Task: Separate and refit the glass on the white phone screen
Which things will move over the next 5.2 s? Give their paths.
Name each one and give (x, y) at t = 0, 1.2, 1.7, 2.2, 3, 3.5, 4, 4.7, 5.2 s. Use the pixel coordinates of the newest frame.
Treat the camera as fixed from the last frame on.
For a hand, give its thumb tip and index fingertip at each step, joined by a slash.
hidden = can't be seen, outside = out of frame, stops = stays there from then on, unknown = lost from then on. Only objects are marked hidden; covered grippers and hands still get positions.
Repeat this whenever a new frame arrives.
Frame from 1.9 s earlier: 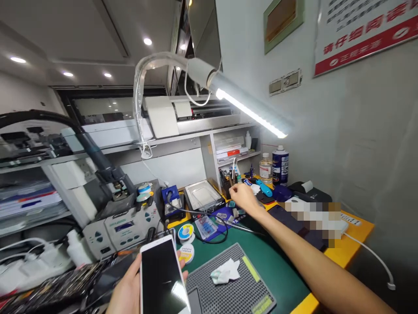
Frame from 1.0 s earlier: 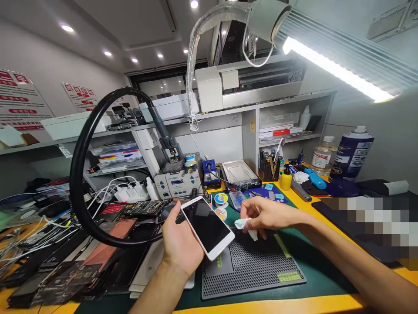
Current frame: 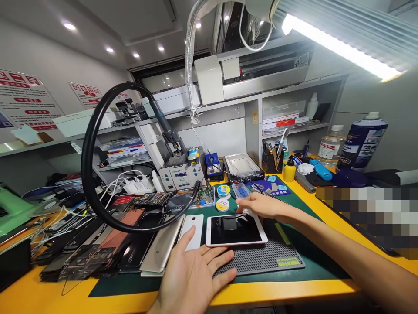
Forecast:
white smartphone: (235, 229) (232, 237) (234, 240) (236, 237) stops
white cleaning cloth: (244, 210) (235, 212) (237, 213) (239, 203) (245, 206) stops
clear screen glass: hidden hidden hidden hidden hidden (234, 166) (234, 166) (236, 157) (267, 142)
right hand: (233, 201)/(241, 213) (256, 257)/(234, 220) (258, 253)/(238, 222) (256, 209)/(242, 209) (243, 172)/(245, 167) (236, 179)/(237, 171) (241, 173)/(241, 166) (253, 165)/(253, 160) (253, 150)/(255, 147)

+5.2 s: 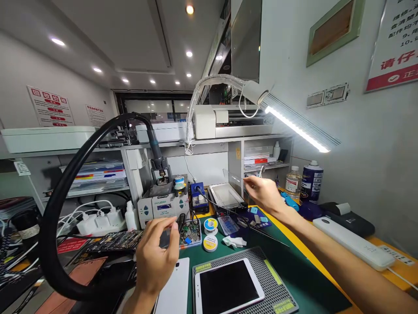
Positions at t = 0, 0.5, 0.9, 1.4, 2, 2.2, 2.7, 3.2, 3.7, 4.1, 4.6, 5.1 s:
clear screen glass: (251, 177) (221, 192) (221, 194) hidden hidden hidden (239, 186) (196, 226) (199, 235) (192, 234) (191, 241) (190, 242)
left hand: (174, 227)/(177, 221) (188, 239)/(195, 233) (189, 238)/(196, 235) (199, 246)/(205, 246) (175, 247)/(174, 251) (137, 278)/(148, 282) (165, 246)/(169, 248) (210, 255)/(210, 263) (184, 214)/(179, 200) (175, 204)/(180, 194) (169, 206)/(176, 194) (166, 208)/(171, 195)
right hand: (242, 184)/(242, 180) (222, 204)/(223, 197) (221, 205)/(222, 199) (249, 194)/(252, 190) (245, 198)/(248, 196) (244, 194)/(247, 191) (246, 194)/(243, 193) (220, 229)/(217, 235) (218, 229)/(216, 237) (212, 234)/(210, 246) (208, 243)/(207, 256) (207, 241)/(206, 254)

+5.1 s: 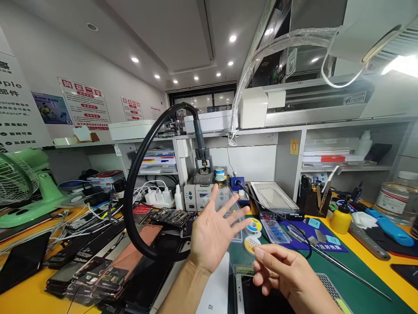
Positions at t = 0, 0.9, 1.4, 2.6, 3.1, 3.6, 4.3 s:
clear screen glass: (235, 240) (236, 232) (237, 233) (237, 232) (239, 236) (247, 248) (265, 234)
left hand: (211, 198)/(215, 185) (208, 197)/(217, 185) (207, 197)/(218, 185) (217, 199)/(219, 184) (217, 199)/(221, 185) (228, 204)/(243, 200) (272, 251)/(268, 263)
right hand: (256, 247)/(253, 259) (255, 247)/(253, 259) (257, 247)/(254, 261) (256, 248)/(256, 264) (251, 250)/(257, 270) (265, 237)/(257, 245) (273, 230)/(267, 243)

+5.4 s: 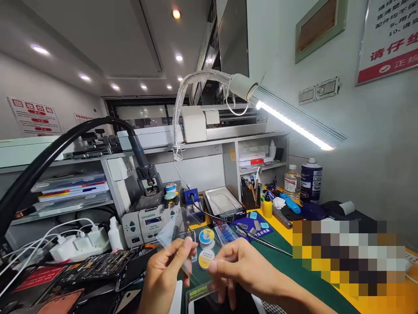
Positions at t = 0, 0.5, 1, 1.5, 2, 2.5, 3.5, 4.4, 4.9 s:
white cleaning cloth: (231, 256) (231, 256) (231, 256) (231, 256) (231, 256) (231, 256) (231, 256) (240, 274) (227, 282)
clear screen glass: (174, 230) (154, 238) (156, 242) (162, 242) (162, 242) (162, 242) (166, 245) (168, 246) hidden
clear backing film: (199, 244) (245, 188) (243, 197) (235, 197) (230, 195) (245, 192) hidden hidden hidden
left hand: (193, 241)/(197, 248) (171, 232)/(173, 236) (178, 236)/(177, 247) (183, 239)/(180, 249) (183, 238)/(182, 245) (183, 237)/(183, 247) (188, 237)/(188, 243) (194, 243)/(192, 254) (196, 248)/(196, 258)
right hand: (209, 266)/(217, 288) (242, 196)/(245, 209) (243, 204)/(246, 200) (244, 203)/(247, 201) (239, 199)/(239, 193) (243, 206)/(245, 200) (238, 198)/(243, 211) (242, 268)/(246, 278) (238, 284)/(239, 304)

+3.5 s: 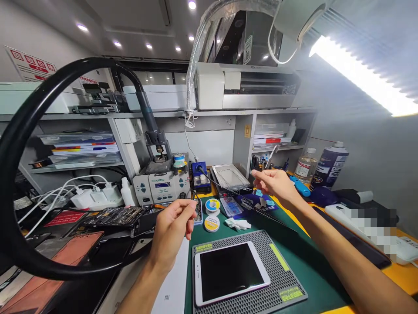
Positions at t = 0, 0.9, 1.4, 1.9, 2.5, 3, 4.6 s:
white cleaning cloth: (238, 224) (245, 240) (230, 245) (233, 257) (238, 275) hidden hidden
left hand: (198, 202)/(197, 207) (204, 208)/(201, 218) (206, 213)/(205, 221) (202, 212)/(203, 220) (207, 213)/(208, 220) stops
right hand: (250, 174)/(253, 187) (247, 235)/(250, 244) (241, 247)/(240, 262) outside (246, 284)/(243, 296) outside outside

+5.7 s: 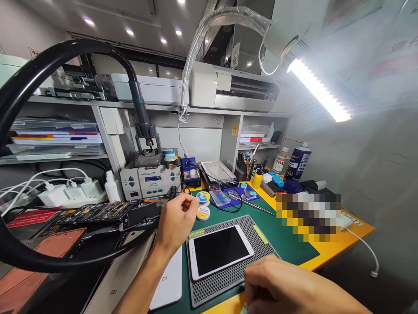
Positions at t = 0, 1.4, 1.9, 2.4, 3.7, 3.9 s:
white cleaning cloth: (244, 309) hidden (225, 293) (238, 227) hidden hidden
right hand: (258, 296)/(260, 303) (195, 247)/(198, 252) (236, 283)/(238, 286) (238, 226)/(243, 227) unknown

